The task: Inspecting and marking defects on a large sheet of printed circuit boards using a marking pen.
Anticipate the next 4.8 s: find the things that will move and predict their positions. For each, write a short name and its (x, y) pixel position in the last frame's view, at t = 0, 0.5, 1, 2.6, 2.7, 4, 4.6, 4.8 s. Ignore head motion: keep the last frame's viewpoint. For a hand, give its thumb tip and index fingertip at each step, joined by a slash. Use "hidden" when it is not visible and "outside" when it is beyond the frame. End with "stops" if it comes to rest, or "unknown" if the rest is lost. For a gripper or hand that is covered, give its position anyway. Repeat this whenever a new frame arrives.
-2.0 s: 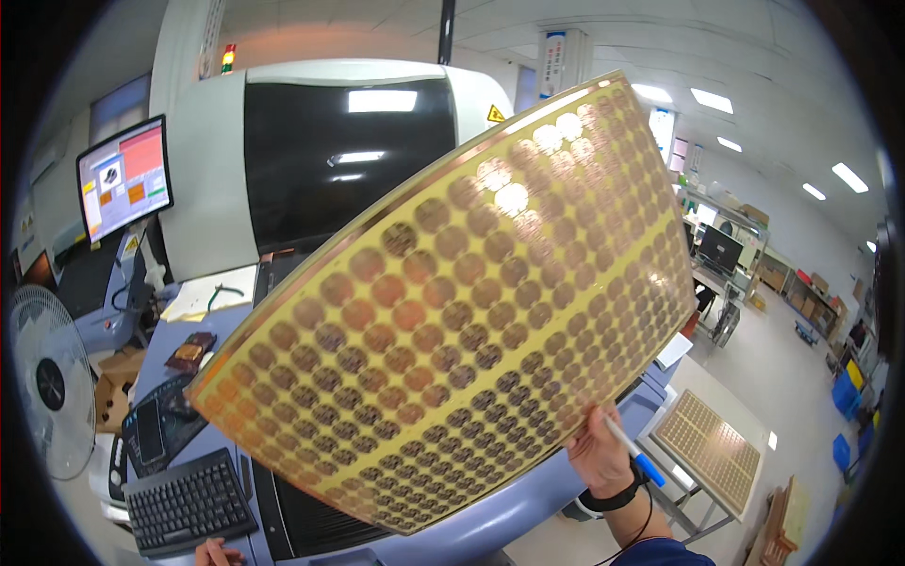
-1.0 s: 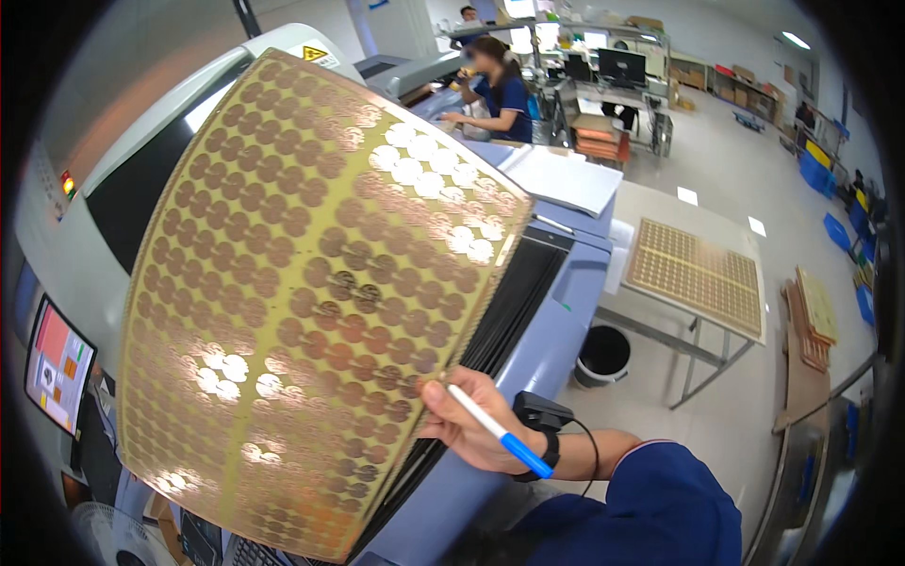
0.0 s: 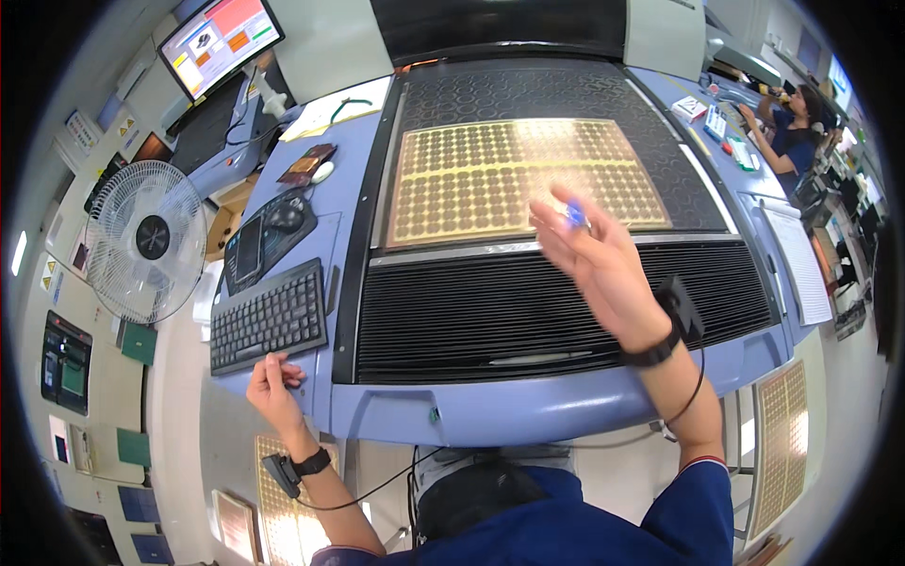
white marking pen with blue cap: (571, 215) (520, 278) (520, 281) (520, 250) (523, 249) (601, 287) (604, 281) (602, 267)
dark red snack pouch with gold label: (307, 164) (307, 164) (307, 164) (322, 144) (328, 147) (499, 260) (494, 275) (489, 294)
left hand: (267, 355)/(285, 355) (262, 355)/(273, 350) (246, 335)/(241, 341) (310, 126)/(311, 132) (316, 126)/(317, 136) (428, 266)/(423, 256) (424, 288)/(428, 308) (436, 307)/(443, 290)
right hand: (564, 216)/(554, 200) (502, 276)/(520, 239) (505, 273)/(523, 238) (509, 234)/(521, 218) (514, 234)/(527, 220) (520, 266)/(514, 240) (525, 269)/(518, 250) (526, 275)/(510, 260)

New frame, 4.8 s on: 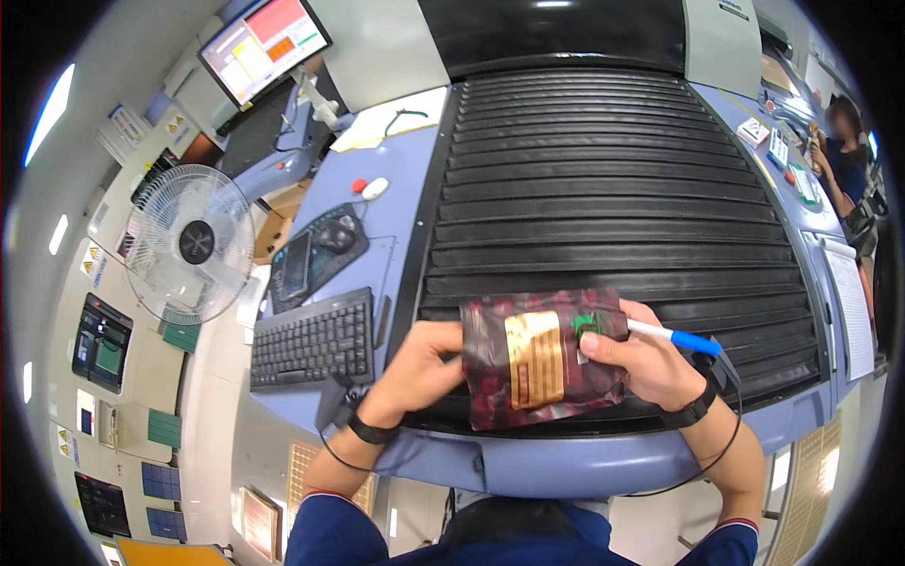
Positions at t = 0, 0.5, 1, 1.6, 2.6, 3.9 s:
white marking pen with blue cap: (665, 334) (647, 353) (686, 308) (682, 323) (694, 272) (673, 289)
dark red snack pouch with gold label: (544, 357) (530, 375) (573, 347) (569, 340) (427, 148) (359, 179)
left hand: (487, 362)/(495, 343) (496, 393)/(509, 364) (401, 513)/(409, 502) (467, 321)/(466, 301) (393, 149)/(397, 153) (462, 260)/(444, 242)
right hand: (585, 340)/(569, 317) (563, 357)/(549, 335) (623, 313)/(590, 280) (606, 323)/(584, 291) (654, 245)/(634, 230) (634, 276)/(638, 243)

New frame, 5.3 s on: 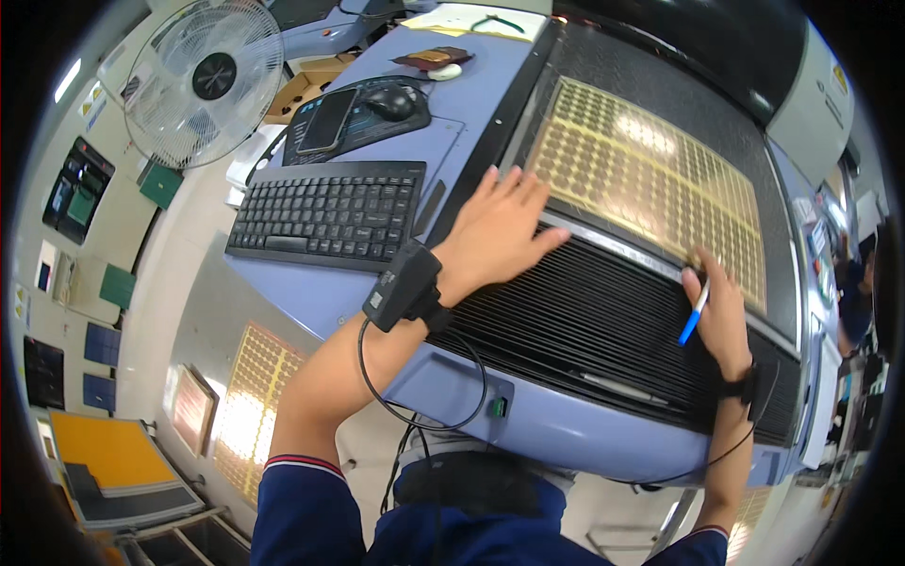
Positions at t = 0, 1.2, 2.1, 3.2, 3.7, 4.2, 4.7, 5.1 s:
copper-patterned circuit board sheet: (648, 181) (691, 201) (719, 82) stops
white marking pen with blue cap: (696, 311) (665, 314) (626, 371) (615, 362) (630, 368) (676, 366) (671, 357) (672, 368)
left hand: (557, 232)/(539, 181) (315, 239)/(307, 221) (594, 317)/(601, 306) (591, 287)/(595, 278) (608, 308)/(623, 291) (644, 320)/(634, 299) (640, 298)/(638, 279) (644, 313)/(640, 296)
right hand: (687, 272)/(698, 248) (661, 297)/(680, 276) (610, 339)/(618, 319) (609, 329)/(623, 289) (615, 335)/(616, 295) (659, 322)/(662, 293) (655, 311)/(656, 284) (653, 322)/(656, 296)

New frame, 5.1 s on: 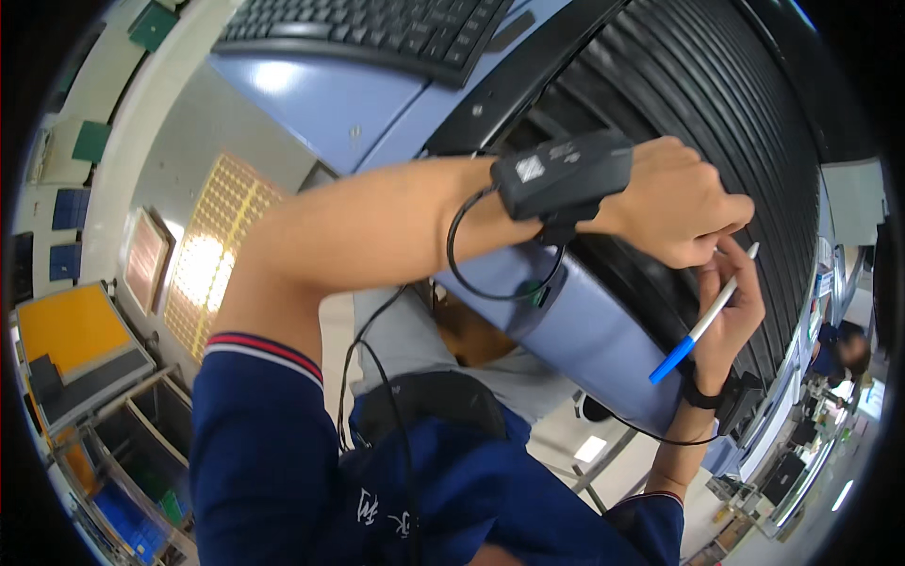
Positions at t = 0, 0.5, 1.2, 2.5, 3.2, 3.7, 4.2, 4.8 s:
copper-patterned circuit board sheet: hidden hidden hidden hidden hidden (743, 123) (695, 87) (630, 223)
white marking pen with blue cap: (706, 317) (709, 307) (670, 270) (721, 279) (749, 275) (745, 249) (717, 350) (744, 392)
left hand: (706, 246)/(708, 226) (716, 224)/(720, 209) (670, 208)/(678, 195) (678, 99)/(666, 90) (659, 77)/(652, 34) (638, 84)/(626, 43) (713, 263)/(694, 96) (405, 272)/(394, 240)
right hand: (705, 259)/(715, 235) (713, 248)/(725, 220) (678, 239)/(689, 214) (732, 238)/(745, 223) (767, 242)/(777, 230) (745, 222)/(761, 208) (729, 311)/(755, 272) (741, 356)/(735, 330)

